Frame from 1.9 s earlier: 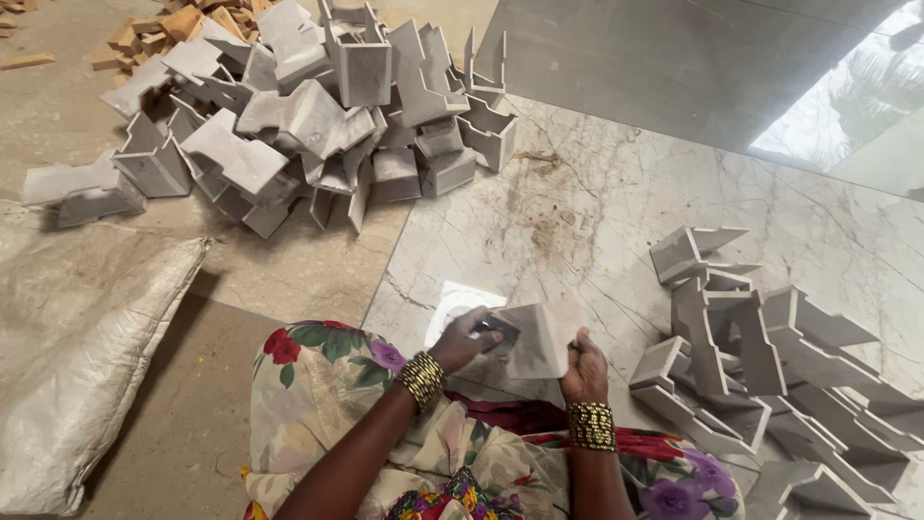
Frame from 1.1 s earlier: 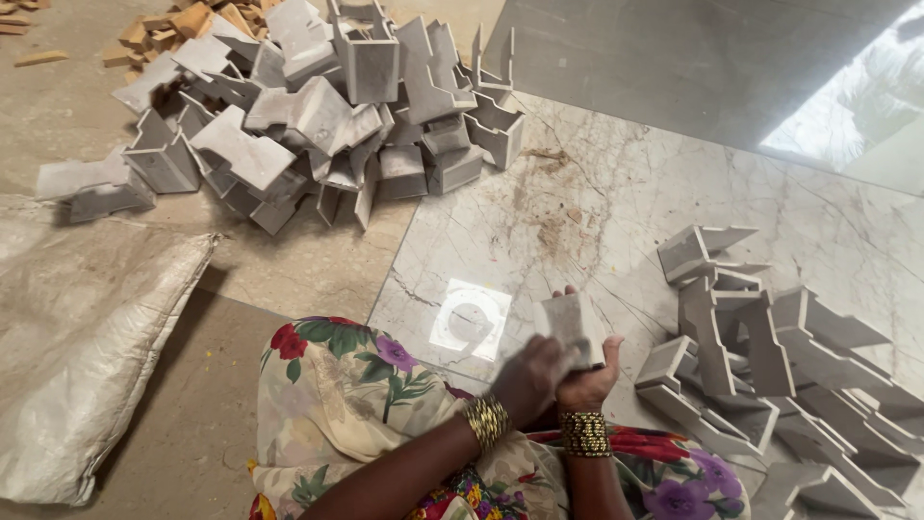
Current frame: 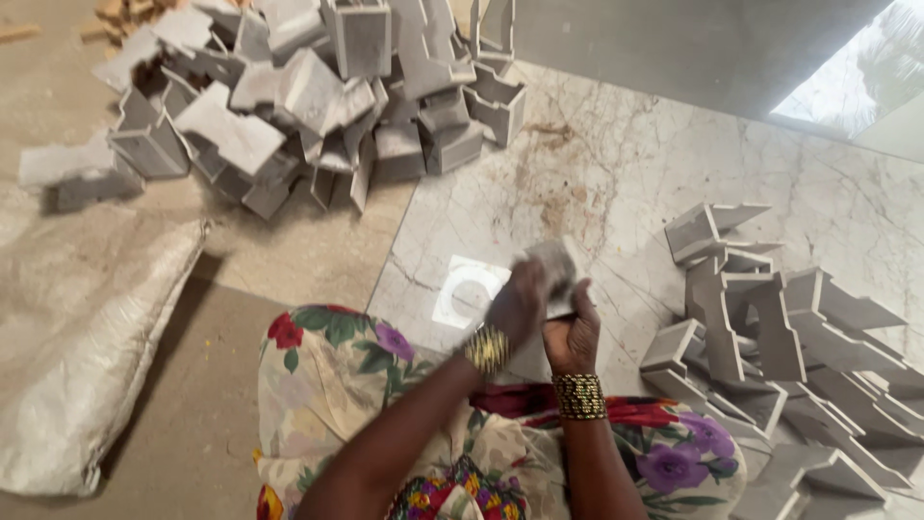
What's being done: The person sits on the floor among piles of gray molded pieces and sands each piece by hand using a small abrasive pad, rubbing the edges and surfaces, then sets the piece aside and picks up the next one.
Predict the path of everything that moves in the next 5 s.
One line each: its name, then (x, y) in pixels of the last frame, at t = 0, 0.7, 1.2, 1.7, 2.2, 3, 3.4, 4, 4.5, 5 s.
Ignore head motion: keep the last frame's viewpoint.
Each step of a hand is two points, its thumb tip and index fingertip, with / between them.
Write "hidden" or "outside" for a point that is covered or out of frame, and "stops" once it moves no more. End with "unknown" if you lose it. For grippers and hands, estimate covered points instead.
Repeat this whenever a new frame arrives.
small dark abrasive pad: (550, 266) (544, 266) (544, 263) (500, 277) (558, 282) (466, 270) (464, 283) (470, 300) (481, 278) (509, 238)
gray U-shaped molded piece: (556, 280) (556, 281) (552, 289) (573, 283) (566, 292) (534, 267) (489, 286) (492, 280) stops
left hand: (541, 282)/(551, 274) (537, 267)/(542, 256) (536, 262)/(539, 253) (503, 285)/(502, 277) (564, 296)/(572, 277) (466, 276)/(458, 264) (464, 285)/(463, 279) (486, 332)/(476, 306) (486, 330)/(478, 314) (482, 319)/(469, 301)
right hand: (591, 282)/(573, 273) (616, 288)/(587, 271) (597, 290)/(582, 281) (640, 298)/(621, 284) (627, 300)/(607, 285) (524, 310)/(526, 300) (501, 337)/(507, 314) (483, 315)/(478, 302) (481, 294)/(477, 279) (507, 238)/(505, 232)

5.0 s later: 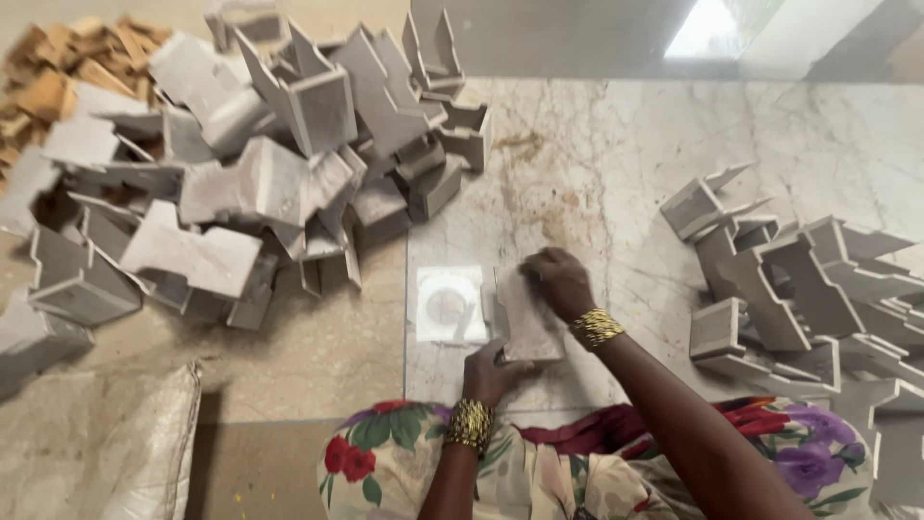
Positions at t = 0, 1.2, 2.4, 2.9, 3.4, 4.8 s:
small dark abrasive pad: (531, 269) (561, 295) (572, 312) (537, 267) (519, 309) (525, 267)
left hand: (535, 365)/(511, 347) (534, 336)/(501, 306) (526, 359)/(495, 326) (536, 361)/(515, 335) (536, 367)/(513, 339) (532, 370)/(517, 353)
right hand: (530, 270)/(525, 264) (561, 311)/(554, 297) (582, 318)/(578, 305) (539, 283)/(530, 273) (523, 329)/(517, 317) (527, 283)/(520, 271)

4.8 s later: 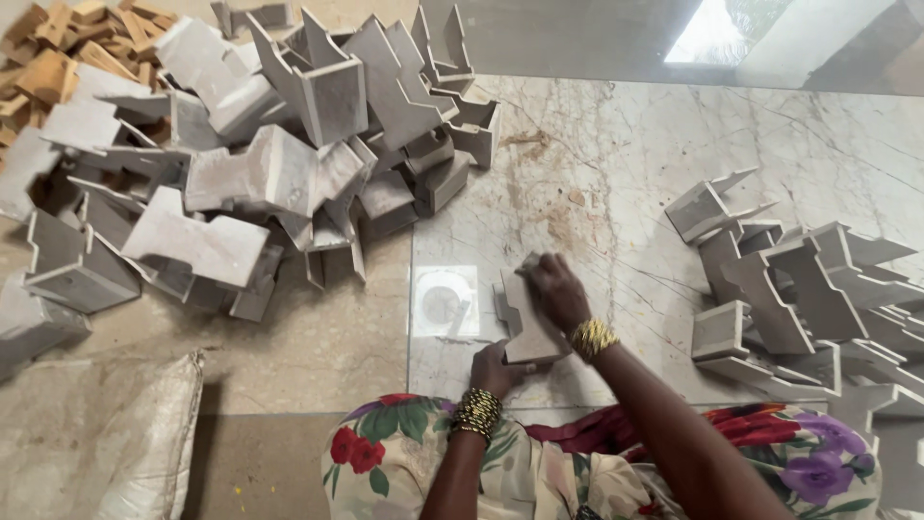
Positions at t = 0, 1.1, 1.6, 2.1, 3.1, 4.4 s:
small dark abrasive pad: (530, 264) (470, 348) (568, 317) (587, 342) (624, 390) (598, 313)
gray U-shaped molded piece: (528, 318) (525, 310) (622, 357) (636, 323) (648, 328) (644, 300)
left hand: (534, 368)/(518, 351) (464, 334)/(460, 335) (567, 337)/(585, 324) (614, 373)/(614, 358) (643, 394)/(634, 388) (589, 324)/(595, 298)
right hand: (531, 280)/(524, 269) (520, 303)/(536, 303) (652, 326)/(629, 343) (674, 318)/(651, 331) (661, 323)/(649, 304) (662, 311)/(643, 315)

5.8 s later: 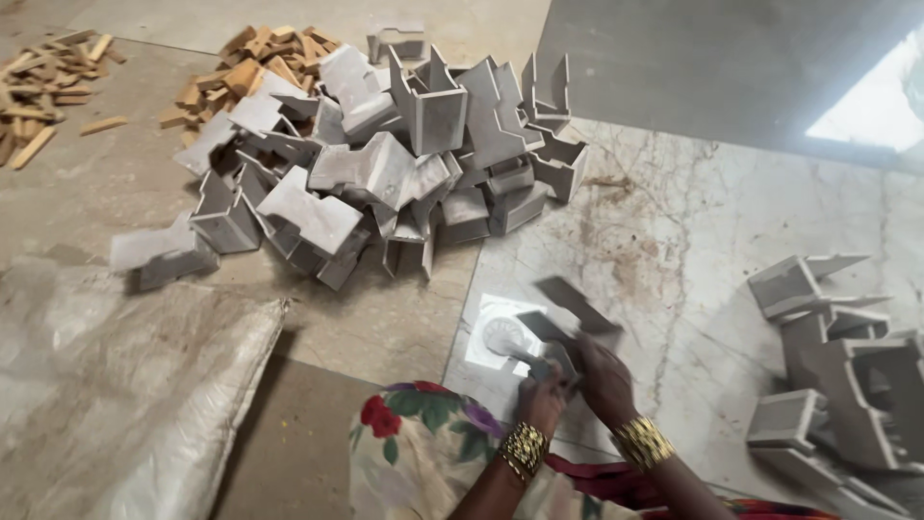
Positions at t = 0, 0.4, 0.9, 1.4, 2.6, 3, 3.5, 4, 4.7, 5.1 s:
small dark abrasive pad: (553, 364) (467, 306) (502, 317) (558, 369) (587, 375) (592, 357) (594, 401) (624, 353) (579, 354) (593, 336)
gray U-shaped molded piece: (569, 321) (460, 257) stops
gray U-shaped molded piece: (866, 397) (866, 397) (866, 397) (825, 383) (588, 388) (581, 385) (592, 384) (581, 363) (584, 381) (600, 387)
gray U-shaped molded piece: (797, 436) (797, 436) (797, 436) (797, 436) (756, 398) (722, 366) (701, 365) (827, 327) outside outside
left hand: (556, 362)/(562, 365) (470, 309)/(472, 299) (504, 318)/(503, 305) (558, 375)/(558, 365) (588, 384)/(595, 366) (590, 366)/(605, 343) (594, 398)/(606, 392) (625, 360)/(626, 342) (576, 364)/(577, 348) (593, 342)/(591, 326)
right hand: (578, 358)/(578, 336) (480, 281)/(487, 243) (552, 315)/(556, 284) (797, 383)/(804, 363) (718, 379)/(717, 366) (607, 393)/(603, 410) (676, 395)/(709, 412) (864, 362)/(868, 360) outside (661, 372)/(652, 374)

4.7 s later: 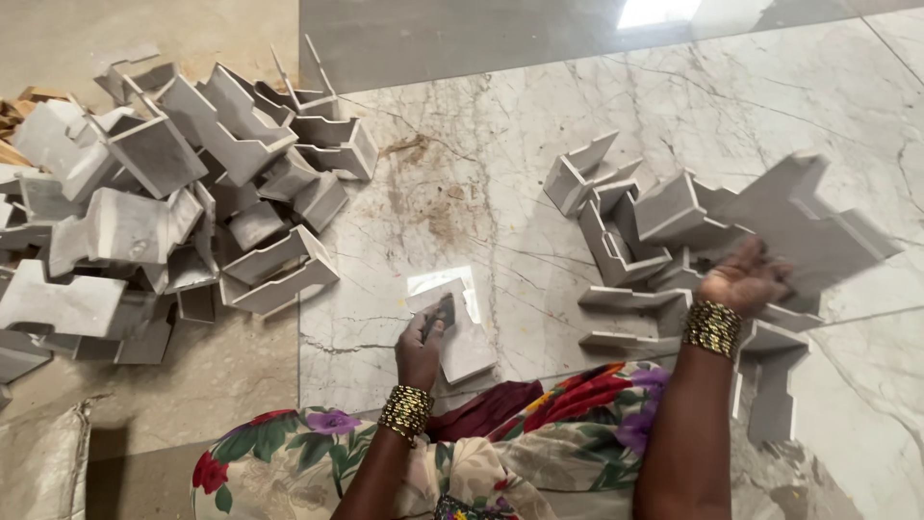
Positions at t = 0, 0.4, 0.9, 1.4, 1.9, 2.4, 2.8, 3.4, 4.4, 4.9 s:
small dark abrasive pad: (440, 313) (446, 292) (477, 312) (476, 326) (477, 277) (437, 291) (464, 316) (443, 276) (501, 352) (536, 304)
gray U-shaped molded piece: (456, 332) (470, 331) (473, 326) (470, 318) (458, 300) (452, 262) (458, 297) (462, 320) stops
gray U-shaped molded piece: (811, 228) (790, 216) stops
left hand: (440, 323)/(438, 308) (447, 298)/(443, 284) (450, 336)/(443, 331) (481, 345)/(478, 329) (456, 328)/(451, 302) (450, 323)/(455, 310) (465, 314)/(462, 300) (475, 349)/(468, 328) (457, 325)/(450, 317) (434, 290)/(444, 290)
right hand: (785, 257)/(780, 247) (514, 295)/(512, 298) (495, 313)/(495, 302) (491, 324)/(496, 300) (485, 284)/(486, 284) (452, 301)/(442, 286) (484, 310)/(473, 301) (450, 282)/(446, 272) (517, 349)/(504, 346) (537, 305)/(533, 298)

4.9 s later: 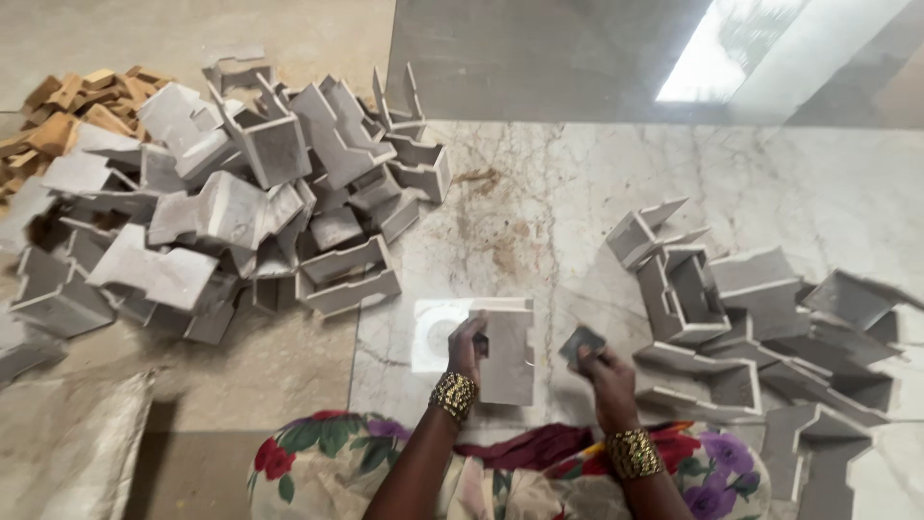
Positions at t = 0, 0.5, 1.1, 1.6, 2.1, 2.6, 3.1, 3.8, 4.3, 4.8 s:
small dark abrasive pad: (582, 350) (509, 382) (488, 356) (508, 364) (515, 357) (497, 382) (516, 386) (493, 382) (513, 316) (495, 295)
gray U-shaped molded piece: (504, 352) (504, 372) (484, 364) (496, 358) (498, 357) (498, 345) (500, 350) (504, 338) (512, 355) (511, 353)
left hand: (481, 317)/(490, 320) (513, 397)/(515, 379) (519, 389)/(507, 356) (463, 339)/(480, 337) (469, 343)/(484, 335) (488, 343)/(488, 331) (516, 402)/(500, 379) (512, 390)/(500, 371) (515, 409)/(504, 378) (515, 404)/(501, 381)
right hand: (584, 351)/(579, 343) (523, 388)/(510, 367) (499, 360)/(494, 348) (512, 368)/(503, 354) (522, 365)/(509, 350) (506, 383)/(502, 376) (513, 375)/(519, 372) (499, 370)/(505, 364) (504, 317)/(513, 315) (488, 294)/(498, 294)

